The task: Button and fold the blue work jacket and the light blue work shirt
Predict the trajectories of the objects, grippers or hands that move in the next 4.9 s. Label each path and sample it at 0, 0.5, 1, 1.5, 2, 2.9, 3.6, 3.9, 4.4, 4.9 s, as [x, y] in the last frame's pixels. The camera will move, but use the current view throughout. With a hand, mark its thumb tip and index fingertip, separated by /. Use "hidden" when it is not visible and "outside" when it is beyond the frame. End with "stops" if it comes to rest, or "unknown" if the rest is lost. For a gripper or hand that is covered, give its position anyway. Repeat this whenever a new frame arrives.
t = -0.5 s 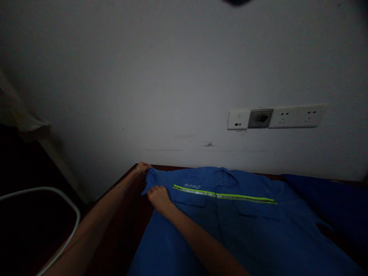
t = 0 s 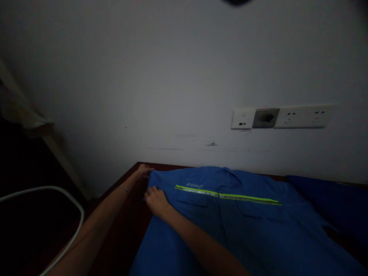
light blue work shirt with reflective stripe: [223, 228] [223, 228] [224, 230] [224, 239] [228, 245] [234, 220] [238, 221] [236, 220] [239, 221] [241, 220]
left hand: [155, 168]/[151, 168] [152, 172]/[151, 167] [151, 172]/[153, 168] [153, 167]/[154, 163] [218, 181]/[215, 172] [288, 185]/[285, 185] [274, 177]/[266, 179] [268, 173]/[270, 173] [301, 171]/[302, 170] [309, 176]/[306, 174]
right hand: [149, 198]/[148, 198] [144, 206]/[144, 207] [142, 210]/[143, 207] [157, 214]/[153, 201] [286, 224]/[275, 209] [320, 214]/[311, 213] [326, 226]/[300, 214] [303, 199]/[303, 185] [362, 217]/[356, 195] [360, 214]/[347, 199]

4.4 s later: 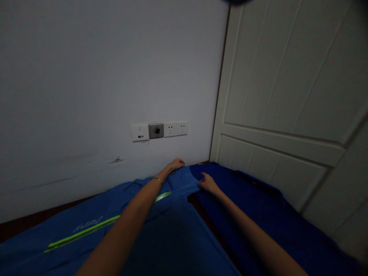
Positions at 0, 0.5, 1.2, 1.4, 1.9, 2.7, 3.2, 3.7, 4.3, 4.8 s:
light blue work shirt with reflective stripe: [141, 236] [142, 234] [124, 261] [124, 261] [124, 261] [126, 275] outside outside stops
left hand: [183, 166]/[184, 165] [188, 168]/[187, 167] [144, 194]/[140, 188] [117, 215]/[113, 204] [101, 218]/[104, 206] [130, 205]/[128, 206] [124, 202]/[126, 200] [104, 222]/[101, 210] [117, 273]/[122, 237] outside/[121, 250]
right hand: [201, 184]/[200, 172] [200, 183]/[197, 177] [160, 196]/[161, 186] [164, 192]/[163, 185] [169, 187]/[170, 180] outside outside outside [118, 248]/[119, 228] [122, 236]/[120, 222]

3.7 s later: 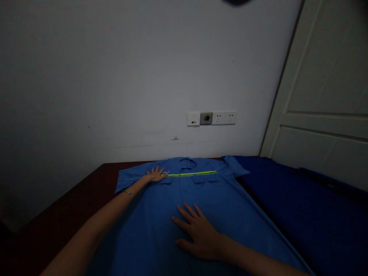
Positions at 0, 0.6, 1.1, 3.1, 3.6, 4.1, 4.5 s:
light blue work shirt with reflective stripe: [182, 211] [182, 211] [182, 211] [182, 211] [182, 211] [181, 199] [181, 197]
left hand: [168, 175]/[165, 168] [181, 199]/[181, 184] [179, 204]/[181, 191] outside unknown
right hand: [180, 246]/[173, 218] [181, 186]/[179, 178] [180, 184]/[178, 177] [210, 170]/[211, 165] [209, 165]/[210, 163] [191, 159]/[192, 158] [193, 156]/[192, 158]

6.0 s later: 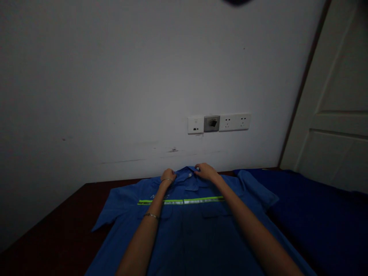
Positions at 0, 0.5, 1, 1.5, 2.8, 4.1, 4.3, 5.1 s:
left hand: [175, 175]/[174, 175] [177, 161]/[177, 163] [180, 162]/[177, 165] [171, 167]/[172, 164] [169, 167]/[166, 171] [176, 176]/[178, 172] [174, 177]/[177, 174] [175, 165]/[176, 165]
right hand: [196, 173]/[195, 169] [195, 169]/[195, 166] [196, 167]/[195, 164] [200, 164]/[199, 165] [202, 165]/[200, 166] [196, 172]/[194, 171] [196, 172]/[195, 172] [173, 180]/[173, 180]

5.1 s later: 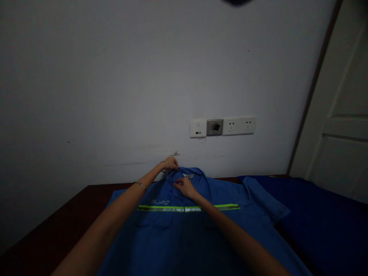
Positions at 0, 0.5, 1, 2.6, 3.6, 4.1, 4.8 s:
left hand: [177, 169]/[178, 169] [173, 168]/[176, 169] [174, 168]/[179, 168] [198, 184]/[193, 184] [179, 171]/[176, 169] [176, 167]/[175, 168] [174, 173]/[172, 177]
right hand: [174, 185]/[174, 185] [174, 193]/[174, 190] [201, 171]/[199, 170] [196, 169]/[196, 170] [202, 165]/[200, 166] [197, 171]/[198, 166] [194, 175]/[194, 173]

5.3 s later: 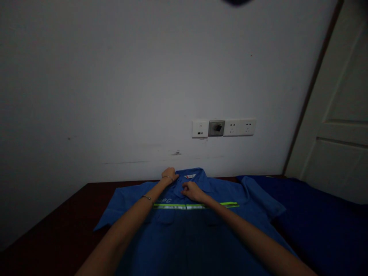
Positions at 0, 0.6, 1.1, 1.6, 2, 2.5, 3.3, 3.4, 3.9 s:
left hand: [178, 176]/[174, 175] [175, 169]/[173, 170] [185, 192]/[175, 180] [183, 188]/[177, 180] [186, 190]/[180, 181] [192, 195]/[189, 186] [195, 203]/[197, 193] stops
right hand: [182, 193]/[181, 191] [196, 180]/[193, 180] [194, 194]/[198, 183] [195, 193]/[197, 183] [195, 193]/[197, 182] [197, 193]/[199, 182] [213, 190]/[212, 179] [236, 180]/[231, 171] [247, 180]/[248, 178]

